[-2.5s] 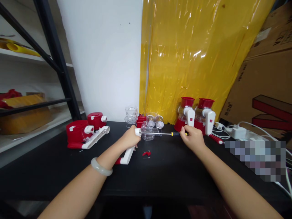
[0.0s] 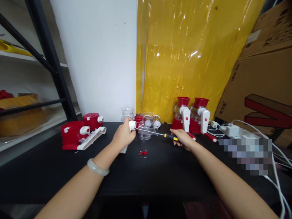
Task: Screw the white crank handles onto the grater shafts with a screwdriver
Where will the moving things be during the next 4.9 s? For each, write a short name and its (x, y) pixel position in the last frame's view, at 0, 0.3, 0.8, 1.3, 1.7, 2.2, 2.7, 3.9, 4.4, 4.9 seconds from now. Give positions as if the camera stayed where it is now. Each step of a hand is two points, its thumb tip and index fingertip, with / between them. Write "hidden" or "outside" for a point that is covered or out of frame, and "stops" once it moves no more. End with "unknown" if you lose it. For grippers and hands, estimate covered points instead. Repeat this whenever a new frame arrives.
left hand: (132, 130)/(132, 123) (133, 133)/(133, 126) (133, 134)/(133, 128) (131, 129)/(130, 121) (132, 132)/(132, 124) (132, 133)/(131, 128) (134, 127)/(131, 119) (132, 124)/(126, 118) (128, 125)/(130, 117) (129, 128)/(132, 118)
right hand: (170, 129)/(171, 137) (172, 128)/(176, 136) (174, 127)/(177, 134) (170, 129)/(173, 134) (173, 127)/(177, 134) (174, 128)/(177, 132) (176, 124)/(176, 129) (177, 125)/(178, 130) (171, 126)/(173, 134) (174, 126)/(176, 133)

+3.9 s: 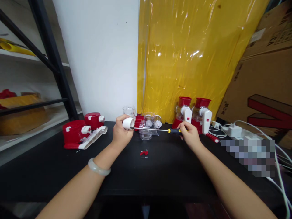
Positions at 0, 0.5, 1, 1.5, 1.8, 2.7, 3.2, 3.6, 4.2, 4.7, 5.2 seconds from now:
white crank handle with red grip: (128, 123) (129, 122) (131, 122) (132, 128) (131, 127) (133, 130) (132, 125) (132, 126) (133, 125) (133, 128) (132, 124)
left hand: (133, 123)/(127, 117) (129, 124)/(131, 116) (130, 127)/(133, 117) (134, 133)/(135, 128) (133, 132)/(134, 127) (135, 135)/(135, 129) (132, 130)/(133, 122) (132, 131)/(133, 124) (132, 130)/(133, 122) (133, 134)/(133, 127) (131, 130)/(132, 122)
right hand: (178, 124)/(179, 130) (173, 125)/(174, 134) (175, 126)/(178, 133) (176, 127)/(178, 133) (174, 127)/(177, 132) (176, 128)/(179, 134) (172, 129)/(175, 137) (176, 127)/(179, 135) (172, 129)/(173, 135) (176, 127)/(179, 134) (174, 126)/(174, 133)

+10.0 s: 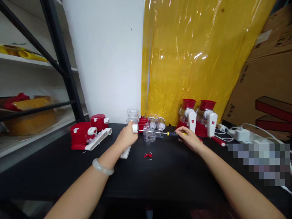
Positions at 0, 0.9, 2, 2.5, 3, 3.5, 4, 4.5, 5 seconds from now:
right hand: (176, 131)/(177, 133) (177, 128)/(177, 132) (176, 131)/(176, 132) (176, 129)/(175, 134) (176, 131)/(177, 131) (180, 127)/(179, 126) (178, 128)/(177, 129) (181, 126)/(181, 125) (179, 128)/(179, 126)

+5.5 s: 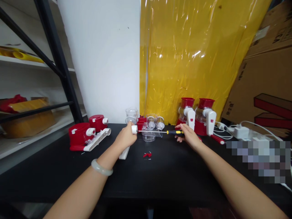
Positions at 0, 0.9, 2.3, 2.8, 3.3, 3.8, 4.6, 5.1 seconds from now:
right hand: (179, 124)/(177, 128) (176, 129)/(176, 128) (182, 122)/(178, 127) (179, 125)/(178, 128) (181, 127)/(181, 124) (179, 127)/(179, 125) (177, 130)/(176, 128) (180, 126)/(177, 126)

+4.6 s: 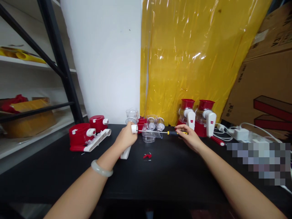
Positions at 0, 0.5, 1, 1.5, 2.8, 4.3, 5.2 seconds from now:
right hand: (177, 131)/(176, 128) (180, 126)/(177, 127) (179, 128)/(180, 124) (181, 125)/(178, 130) (181, 126)/(180, 128) (184, 123)/(182, 126) (184, 128)/(184, 124)

